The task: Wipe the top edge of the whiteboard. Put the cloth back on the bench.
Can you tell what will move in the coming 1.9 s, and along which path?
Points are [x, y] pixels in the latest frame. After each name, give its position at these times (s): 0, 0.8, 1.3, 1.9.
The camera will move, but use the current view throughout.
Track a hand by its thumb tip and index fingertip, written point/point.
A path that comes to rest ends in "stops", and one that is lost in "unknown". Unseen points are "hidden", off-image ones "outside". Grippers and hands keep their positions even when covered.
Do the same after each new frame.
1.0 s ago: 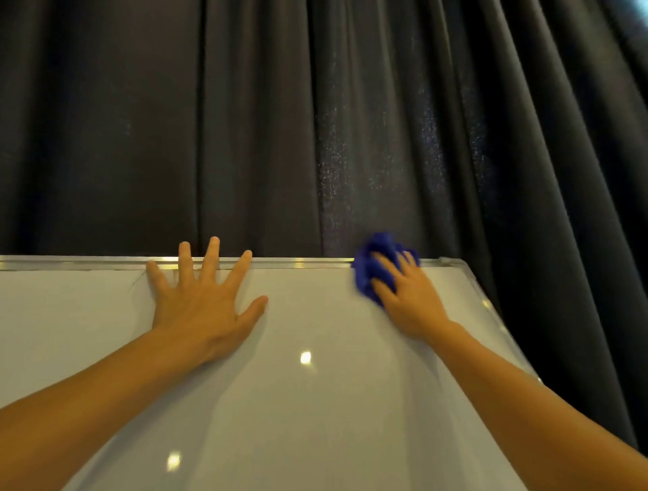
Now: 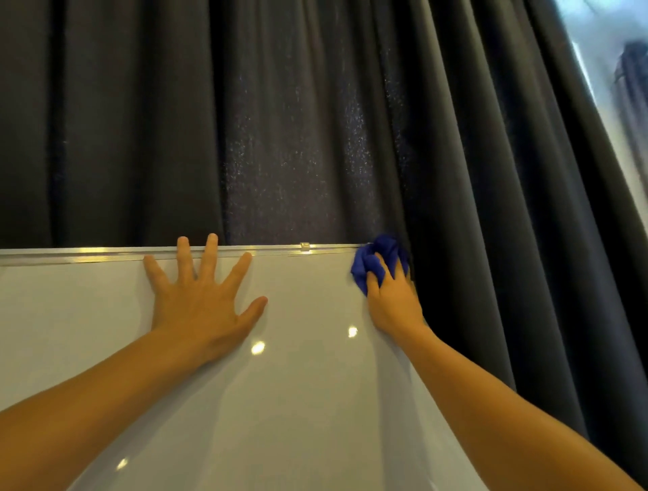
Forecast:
blue cleaning cloth: [379, 261] outside hidden hidden
left hand: [263, 296]/[243, 244] outside unknown
right hand: [372, 272]/[371, 253] outside unknown

